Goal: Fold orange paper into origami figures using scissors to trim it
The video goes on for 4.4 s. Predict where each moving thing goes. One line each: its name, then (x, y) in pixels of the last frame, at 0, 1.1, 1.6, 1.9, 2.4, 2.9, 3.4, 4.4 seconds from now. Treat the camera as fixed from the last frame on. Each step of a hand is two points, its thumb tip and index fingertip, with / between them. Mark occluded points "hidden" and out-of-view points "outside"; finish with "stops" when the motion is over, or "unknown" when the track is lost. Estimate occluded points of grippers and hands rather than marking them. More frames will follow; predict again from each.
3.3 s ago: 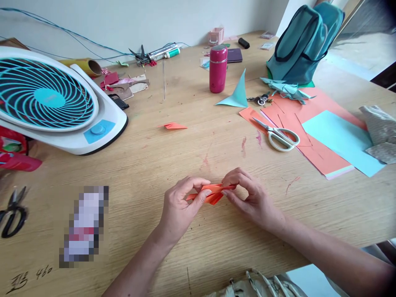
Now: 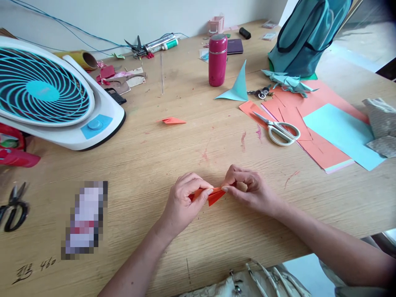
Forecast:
orange origami figure: (215, 196) (211, 186) (208, 193) (210, 194) (210, 178) (215, 177) (219, 181) (216, 180)
left hand: (210, 189)/(213, 195) (203, 180)/(202, 171) (207, 186)/(204, 190) (207, 182)/(206, 168) (216, 191)/(203, 168) (203, 188)/(212, 174) (212, 202)/(215, 166) (217, 190)/(213, 178)
right hand: (222, 191)/(228, 195) (223, 181)/(227, 189) (216, 194)/(219, 200) (216, 192)/(225, 201) (217, 186)/(225, 193) (216, 184)/(220, 183) (217, 185)/(224, 172) (219, 182)/(227, 194)

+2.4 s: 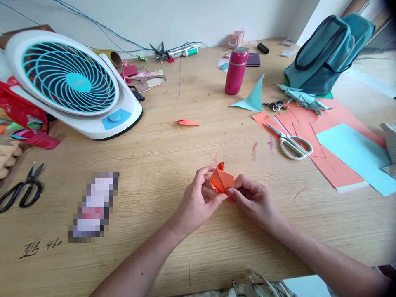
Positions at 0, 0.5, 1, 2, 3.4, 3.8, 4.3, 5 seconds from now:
orange origami figure: (221, 181) (226, 181) (230, 185) (226, 183) (224, 192) (227, 194) stops
left hand: (226, 195)/(215, 171) (213, 190)/(224, 177) (220, 205)/(228, 170) (226, 194)/(223, 181) (206, 193)/(208, 196) (217, 197)/(224, 177) (220, 197)/(222, 189) (221, 197)/(223, 192)
right hand: (228, 190)/(234, 198) (228, 187)/(230, 187) (228, 188)/(234, 177) (230, 186)/(235, 199) (234, 188)/(235, 192) (235, 189)/(232, 190) (234, 188)/(234, 190) (233, 183)/(235, 187)

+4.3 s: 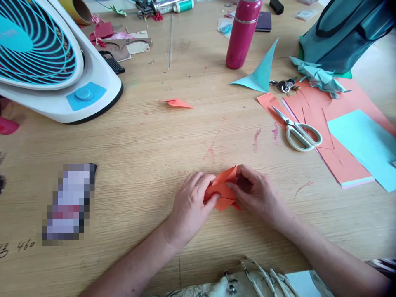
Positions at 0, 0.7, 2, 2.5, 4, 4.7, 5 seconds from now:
orange origami figure: (223, 189) (225, 189) (230, 189) (229, 192) (221, 208) stops
left hand: (214, 192)/(217, 185) (215, 193)/(218, 187) (219, 194)/(228, 177) (219, 187)/(223, 182) (238, 184)/(247, 188) (239, 183)/(246, 187) (237, 180)/(247, 188)
right hand: (231, 184)/(231, 187) (230, 178)/(231, 183) (234, 169)/(233, 169) (230, 174)/(228, 175) (235, 176)/(232, 182) (231, 180)/(232, 183) (232, 178)/(234, 183)

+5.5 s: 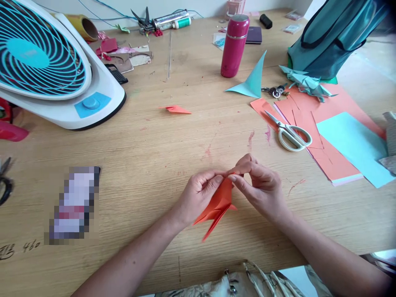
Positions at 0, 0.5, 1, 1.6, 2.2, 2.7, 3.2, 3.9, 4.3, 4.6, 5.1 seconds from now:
orange origami figure: (220, 200) (227, 205) (218, 209) (220, 203) (221, 201) (221, 198) (221, 206) (222, 193) (224, 197) (224, 194) (225, 192)
left hand: (226, 177)/(236, 178) (224, 204)/(234, 193) (222, 200)/(228, 197) (213, 196)/(229, 198) (217, 197)/(226, 194) (213, 193)/(219, 196) (222, 196)/(220, 198) (214, 195)/(223, 189) (216, 194)/(226, 193) (214, 194)/(219, 194) (212, 199)/(227, 195)
right hand: (229, 177)/(230, 180) (228, 194)/(224, 195) (225, 210)/(218, 210) (233, 211)/(223, 214) (232, 217)/(222, 218) (227, 223)/(216, 224) (228, 208)/(220, 202) (228, 195)/(220, 191) (229, 196)/(217, 187) (229, 198)/(219, 188) (231, 198)/(225, 190)

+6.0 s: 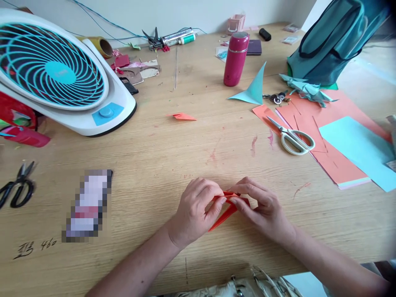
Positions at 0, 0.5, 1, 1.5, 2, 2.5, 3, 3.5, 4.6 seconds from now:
orange origami figure: (229, 203) (237, 199) (233, 198) (231, 199) (235, 201) (235, 205) (228, 185) (233, 186) (219, 195)
left hand: (222, 196)/(224, 201) (221, 196)/(221, 197) (216, 193)/(223, 189) (218, 194)/(220, 195) (220, 197)/(220, 203) (222, 200)/(222, 206) (213, 186)/(212, 192) (229, 199)/(222, 201) (208, 205)/(221, 196)
right hand: (232, 199)/(225, 195) (243, 185)/(242, 194) (238, 188)/(237, 194) (233, 192)/(234, 197) (232, 194)/(232, 198) (230, 199)/(229, 203) (247, 181)/(237, 162) (231, 195)/(228, 202) (231, 228)/(214, 221)

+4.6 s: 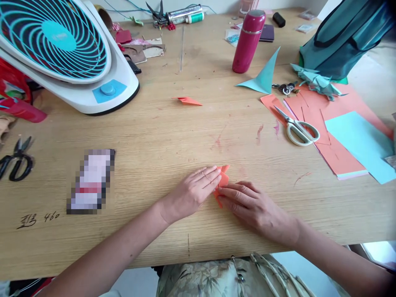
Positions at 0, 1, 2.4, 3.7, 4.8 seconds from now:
left hand: (212, 188)/(224, 180) (217, 212)/(226, 184) (238, 227)/(230, 180) (233, 221)/(231, 180) (231, 226)/(227, 182)
right hand: (233, 210)/(217, 203) (240, 210)/(224, 198) (241, 220)/(225, 209) (240, 221)/(224, 209) (244, 222)/(223, 206)

